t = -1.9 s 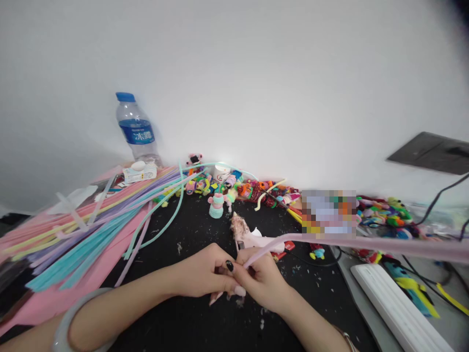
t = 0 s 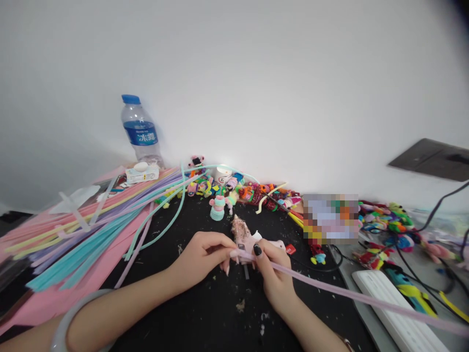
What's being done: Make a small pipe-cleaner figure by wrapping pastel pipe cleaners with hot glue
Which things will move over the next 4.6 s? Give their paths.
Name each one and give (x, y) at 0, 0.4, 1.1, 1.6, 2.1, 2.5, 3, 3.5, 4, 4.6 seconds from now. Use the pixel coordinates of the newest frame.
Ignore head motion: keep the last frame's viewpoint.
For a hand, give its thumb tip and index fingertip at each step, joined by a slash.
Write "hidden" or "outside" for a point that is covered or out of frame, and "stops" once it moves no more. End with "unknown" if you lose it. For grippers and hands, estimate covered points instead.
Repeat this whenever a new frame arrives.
long lilac-pink pipe cleaner: (319, 285) (282, 291) (220, 304) (217, 315) (224, 305) (231, 302) (236, 300) (238, 291) (238, 288) (242, 288)
pale pink hot glue gun: (247, 241) (247, 241) (247, 241) (247, 241) (247, 241) (247, 241) (247, 241) (247, 241) (251, 243) (268, 238)
left hand: (238, 250)/(239, 258) (238, 241)/(238, 248) (238, 254)/(236, 266) (243, 269)/(235, 268) (243, 257)/(235, 264) (245, 269)/(236, 275) (237, 247)/(236, 256) (231, 232)/(229, 240) (227, 226)/(227, 232) (231, 229)/(229, 238)
right hand: (257, 248)/(260, 272) (247, 251)/(247, 265) (241, 257)/(244, 266) (243, 252)/(244, 263) (250, 246)/(249, 255) (254, 244)/(255, 261) (248, 244)/(249, 261) (280, 232)/(275, 233) (271, 256)/(259, 237) (264, 249)/(258, 244)

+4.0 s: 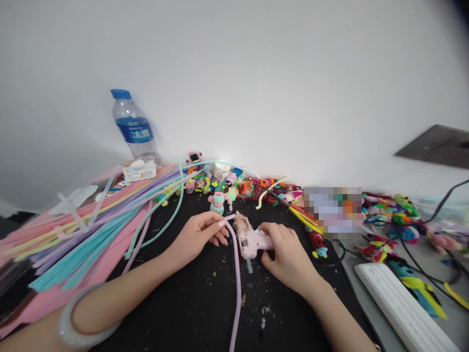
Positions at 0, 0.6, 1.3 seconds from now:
pale pink hot glue gun: (251, 240) (268, 236) (268, 236)
right hand: (272, 252)/(259, 232) (265, 245)/(258, 240) (263, 247)/(256, 238)

